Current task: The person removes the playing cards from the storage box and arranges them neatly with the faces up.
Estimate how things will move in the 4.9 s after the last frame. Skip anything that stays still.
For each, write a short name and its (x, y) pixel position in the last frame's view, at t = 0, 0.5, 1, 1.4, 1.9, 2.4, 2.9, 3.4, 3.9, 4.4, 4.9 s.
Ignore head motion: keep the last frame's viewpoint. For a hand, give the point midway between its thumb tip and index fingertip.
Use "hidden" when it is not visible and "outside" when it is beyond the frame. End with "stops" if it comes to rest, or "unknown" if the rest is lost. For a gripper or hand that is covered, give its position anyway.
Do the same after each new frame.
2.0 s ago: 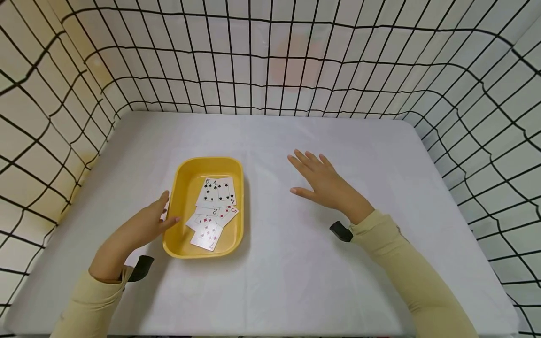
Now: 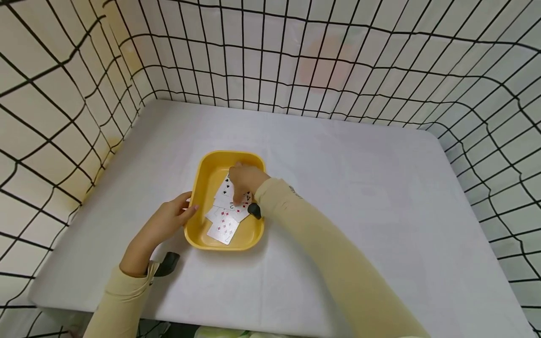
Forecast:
four of spades card: (243, 192) (254, 167) (289, 184) (289, 190) stops
six of spades card: (225, 191) (225, 191) (225, 191) (225, 191) (225, 191) (225, 191) (226, 191) (226, 184) (268, 166) (311, 187) (312, 190)
right hand: (238, 192) (254, 167) (288, 187) (288, 193) (270, 167) (225, 176) (231, 195) (231, 184) (271, 164) (311, 185) (312, 189)

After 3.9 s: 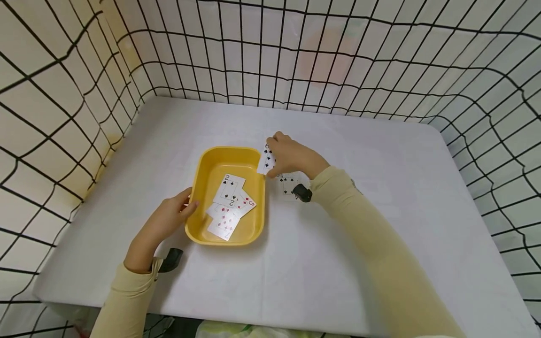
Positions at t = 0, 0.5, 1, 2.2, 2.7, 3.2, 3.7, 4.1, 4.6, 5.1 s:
six of spades card: (268, 161) (311, 182) (312, 186) stops
two of spades card: (229, 190) (229, 190) (229, 190) (229, 190) (225, 192) (224, 179) (292, 163) (337, 184) (340, 186) hidden
right hand: (271, 160) (311, 181) (312, 185) (224, 182) (232, 199) (234, 181) (293, 166) (339, 184) (342, 186) (293, 170)

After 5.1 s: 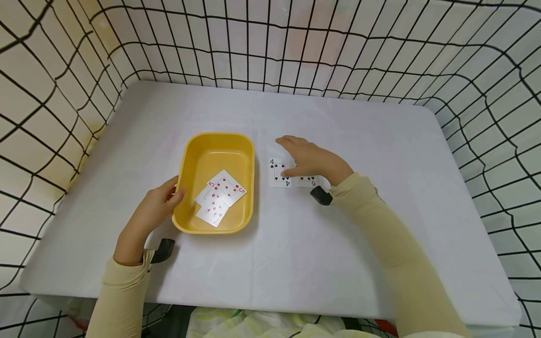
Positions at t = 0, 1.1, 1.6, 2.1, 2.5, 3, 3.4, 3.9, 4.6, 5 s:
five of diamonds card: (228, 188) (216, 187) (217, 189) (212, 189) (236, 158) (341, 161) (356, 174) stops
seven of diamonds card: (213, 209) (213, 209) (213, 209) (213, 209) (213, 209) (213, 209) (213, 209) (213, 209) (213, 209) (197, 213)
right hand: (283, 158) (227, 192) (227, 188) (219, 192) (239, 159) (342, 159) (356, 175) (331, 156) (207, 201) (210, 214)

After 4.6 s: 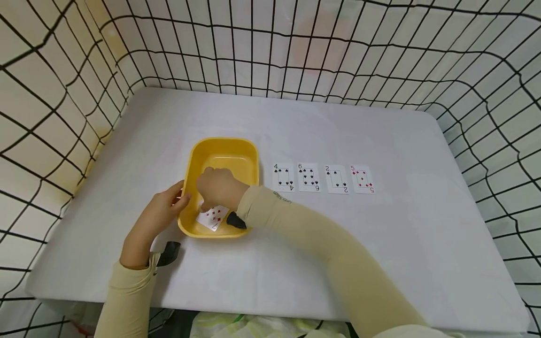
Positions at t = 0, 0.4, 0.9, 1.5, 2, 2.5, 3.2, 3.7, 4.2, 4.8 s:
seven of diamonds card: (212, 218) (203, 217) (204, 216) (205, 209) (204, 192) (306, 152) (387, 178) stops
three of spades card: (224, 193) (224, 193) (224, 193) (224, 193) (224, 193) (224, 193) (224, 193) (224, 193) (224, 193) (213, 201)
right hand: (212, 204) (215, 217) (215, 213) (213, 205) (203, 182) (304, 139) (385, 168) unknown

